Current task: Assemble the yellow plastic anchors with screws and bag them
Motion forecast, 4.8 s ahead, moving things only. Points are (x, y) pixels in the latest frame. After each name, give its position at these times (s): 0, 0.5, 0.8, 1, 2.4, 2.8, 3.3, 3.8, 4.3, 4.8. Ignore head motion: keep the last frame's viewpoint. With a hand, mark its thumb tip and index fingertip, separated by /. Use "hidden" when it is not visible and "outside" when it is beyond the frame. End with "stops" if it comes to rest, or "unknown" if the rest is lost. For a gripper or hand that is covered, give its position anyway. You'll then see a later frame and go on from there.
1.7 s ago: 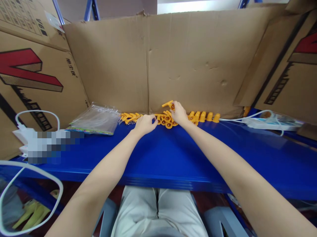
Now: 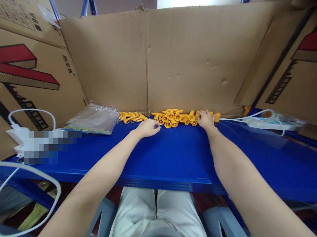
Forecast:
yellow T-handle screw: hidden hidden hidden (123, 119) (148, 101) (154, 117) (155, 124) stops
yellow plastic anchor sleeve: hidden (201, 117) (204, 116) (205, 117) (203, 119) (187, 113) (176, 123) (176, 124) (168, 125) (169, 125)
left hand: (159, 128)/(158, 129) (152, 125)/(154, 124) (134, 125)/(133, 117) (131, 125)/(132, 118) (143, 104)/(147, 98) (155, 119)/(156, 115) (153, 127)/(155, 124) stops
right hand: (198, 116)/(196, 113) (199, 116)/(197, 115) (202, 118)/(199, 117) (203, 119)/(202, 118) (201, 123)/(202, 119) (187, 116)/(183, 111) (178, 126)/(173, 122) (179, 127)/(174, 122) (168, 127)/(163, 122) (168, 129)/(164, 120)

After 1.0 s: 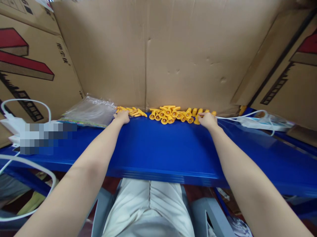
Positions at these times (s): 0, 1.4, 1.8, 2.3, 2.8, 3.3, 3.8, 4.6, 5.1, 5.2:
yellow T-handle screw: (120, 113) (145, 96) (151, 112) (152, 120) stops
yellow plastic anchor sleeve: (201, 115) (199, 116) (183, 110) (172, 120) (172, 120) (165, 121) stops
left hand: (129, 119)/(130, 112) (141, 99)/(145, 94) (152, 115)/(153, 111) (150, 123)/(151, 120) stops
right hand: (199, 117)/(198, 115) (197, 121)/(198, 116) (183, 113)/(180, 108) (174, 122)/(169, 119) (175, 123)/(171, 118) (164, 123)/(160, 118) (164, 125)/(161, 116) (168, 112)/(167, 128) stops

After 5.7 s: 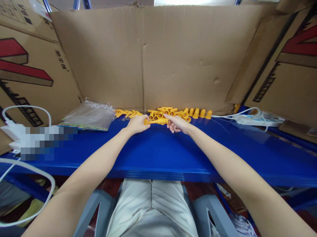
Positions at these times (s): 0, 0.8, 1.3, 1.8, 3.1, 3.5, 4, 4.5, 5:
yellow T-handle screw: (150, 122) (149, 121) (149, 122) (150, 122) (150, 122) (150, 122) (150, 122) (151, 121) (165, 99)
yellow plastic anchor sleeve: (162, 121) (161, 121) (161, 121) (161, 122) (163, 122) (163, 122) (162, 122) (164, 120) (174, 100)
left hand: (149, 125)/(148, 122) (151, 125)/(147, 121) (152, 125)/(147, 121) (153, 125)/(148, 121) (154, 126)/(149, 121) stops
right hand: (163, 113)/(166, 126) (163, 122)/(164, 122) (162, 124)/(163, 121) (163, 119)/(165, 126) (165, 116)/(165, 126) (166, 115)/(166, 126) (164, 119)/(163, 122) (165, 117)/(164, 118) (173, 98)/(176, 95)

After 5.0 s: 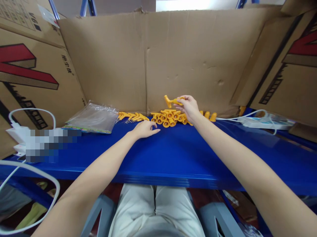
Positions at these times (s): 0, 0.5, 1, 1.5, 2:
yellow T-handle screw: (169, 101) (163, 111) stops
yellow plastic anchor sleeve: (178, 102) (174, 106) (169, 110) (165, 114) (165, 114)
right hand: (177, 100)/(180, 97) (166, 115)/(162, 111) (160, 113)/(161, 110) unknown

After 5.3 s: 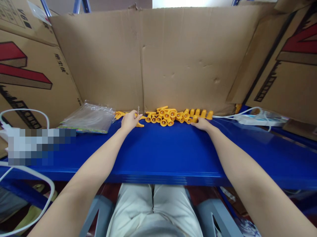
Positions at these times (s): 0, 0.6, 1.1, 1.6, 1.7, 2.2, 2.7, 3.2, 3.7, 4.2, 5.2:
yellow T-handle screw: (137, 120) (140, 118) (146, 122) (146, 123) (146, 123) (149, 122) stops
yellow plastic anchor sleeve: (195, 120) (187, 118) (180, 115) (166, 124) (167, 124) (161, 123) stops
left hand: (141, 115)/(138, 116) (142, 122)/(140, 122) (141, 123)/(143, 121) (142, 124)/(144, 122) (142, 124)/(144, 122) (147, 123)/(148, 121) (149, 125)/(148, 123) (149, 126)/(149, 123) (149, 125)/(148, 123) (149, 125)/(148, 123) (151, 126)/(148, 123)

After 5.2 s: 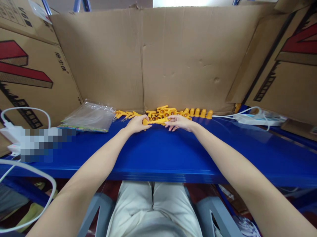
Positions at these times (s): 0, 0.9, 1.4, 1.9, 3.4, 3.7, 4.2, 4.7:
yellow T-handle screw: (149, 122) (149, 122) (149, 122) (149, 122) (152, 111) stops
yellow plastic anchor sleeve: (162, 120) (161, 122) (161, 122) (162, 122) (155, 114) stops
left hand: (151, 126)/(148, 122) (153, 126)/(148, 122) (153, 126)/(148, 122) (152, 126)/(148, 122) (151, 126)/(152, 126) stops
right hand: (164, 124)/(163, 120) (163, 120)/(166, 126) (165, 114)/(166, 129) (163, 121)/(166, 124) (156, 116)/(153, 114) (158, 115)/(157, 111) (194, 83)/(194, 92) (182, 108)/(184, 109)

